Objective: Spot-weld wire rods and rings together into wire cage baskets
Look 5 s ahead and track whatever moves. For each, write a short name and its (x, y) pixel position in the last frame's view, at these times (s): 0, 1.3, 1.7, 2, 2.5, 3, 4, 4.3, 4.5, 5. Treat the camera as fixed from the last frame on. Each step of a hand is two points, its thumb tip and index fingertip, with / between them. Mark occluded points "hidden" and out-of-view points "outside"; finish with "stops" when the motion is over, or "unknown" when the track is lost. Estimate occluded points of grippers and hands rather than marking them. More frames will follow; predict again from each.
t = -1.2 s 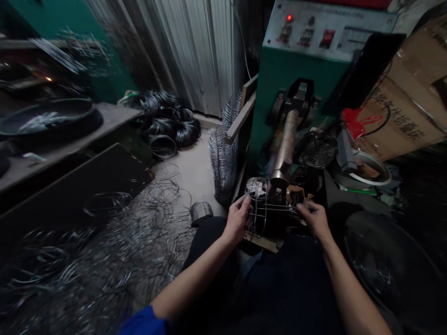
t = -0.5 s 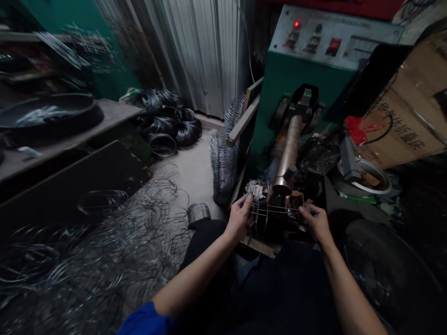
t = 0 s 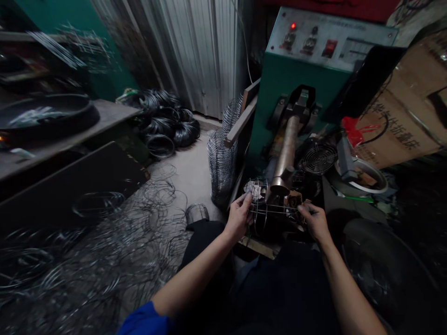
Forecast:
wire cage basket: (271, 215) hidden hidden (271, 233) (264, 227) (267, 223) (269, 222) (269, 221) (269, 220) (274, 278)
straight wire rod: hidden hidden (418, 272) (315, 223) (270, 218) (273, 213) (272, 218) (272, 217) (272, 216) hidden

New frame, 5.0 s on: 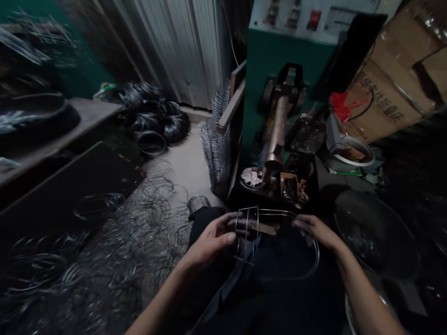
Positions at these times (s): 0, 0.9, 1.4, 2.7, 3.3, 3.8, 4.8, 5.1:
wire cage basket: (274, 242) (266, 206) (265, 195) (266, 196) (267, 194) (268, 192) (270, 270) (268, 267)
left hand: (236, 231)/(244, 215) (250, 212)/(245, 198) (251, 201)/(244, 189) (251, 194)/(246, 184) (252, 187)/(246, 178) (253, 185)/(248, 177) (259, 228)/(262, 220) (260, 217)/(262, 214)
right hand: (295, 221)/(295, 226) (289, 196)/(300, 205) (287, 183)/(299, 191) (285, 185)/(291, 194) (283, 178)/(290, 186) (284, 176)/(291, 185) (291, 230)/(286, 220) (285, 221)/(279, 217)

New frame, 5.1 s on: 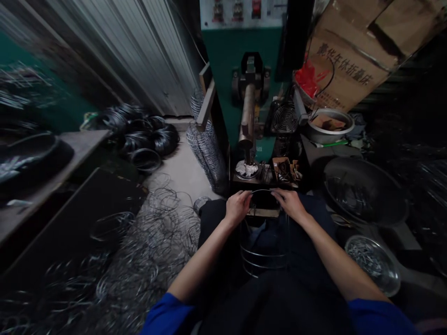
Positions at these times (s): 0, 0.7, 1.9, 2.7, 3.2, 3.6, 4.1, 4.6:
wire cage basket: (265, 234) (259, 217) (257, 215) (256, 208) (251, 202) (260, 207) (253, 196) (246, 196)
left hand: (251, 195)/(254, 193) (237, 173)/(240, 174) unknown
right hand: (272, 193)/(268, 192) (258, 168)/(255, 170) (255, 166)/(252, 168) (254, 166)/(250, 165) (264, 173)/(266, 181) (320, 209)/(318, 203) (356, 262)/(356, 257) unknown

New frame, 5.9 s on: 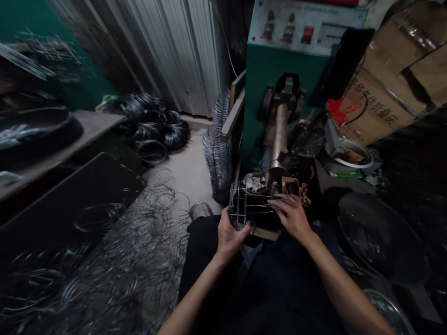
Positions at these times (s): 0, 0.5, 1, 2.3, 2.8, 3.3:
wire cage basket: (255, 207) (252, 199) (251, 197) (258, 227) (273, 284) (264, 252)
short wire piece: (271, 198) (268, 193) (268, 190) hidden hidden hidden
left hand: (247, 221)/(234, 207) (246, 215)/(232, 202) (246, 213)/(232, 200) (242, 241)/(228, 225) (245, 310)/(242, 269) (253, 277)/(248, 262)
right hand: (274, 206)/(267, 203) (271, 199)/(263, 196) (270, 197)/(264, 194) (363, 226)/(360, 224) unknown

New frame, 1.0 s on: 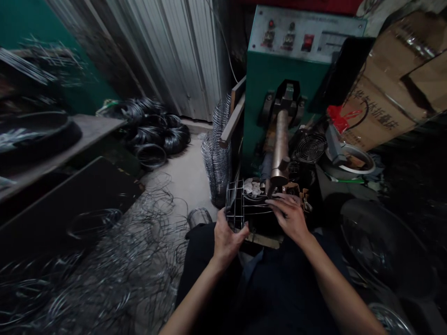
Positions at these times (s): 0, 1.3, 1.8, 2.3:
wire cage basket: (251, 206) (259, 238) (275, 301) (265, 264)
left hand: (246, 222)/(231, 209) (242, 254)/(226, 236) (244, 332)/(242, 283) (254, 293)/(248, 276)
right hand: (271, 206)/(264, 203) (369, 238)/(365, 235) unknown

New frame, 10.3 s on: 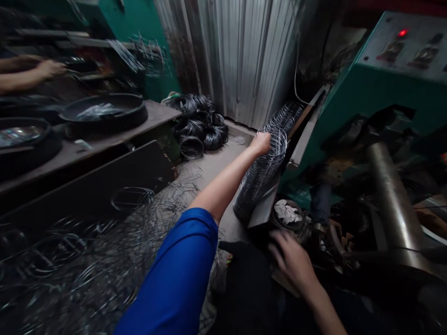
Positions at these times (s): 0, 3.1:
wire cage basket: (273, 142) (260, 167)
right hand: (279, 245)/(274, 235) (251, 179)/(258, 189)

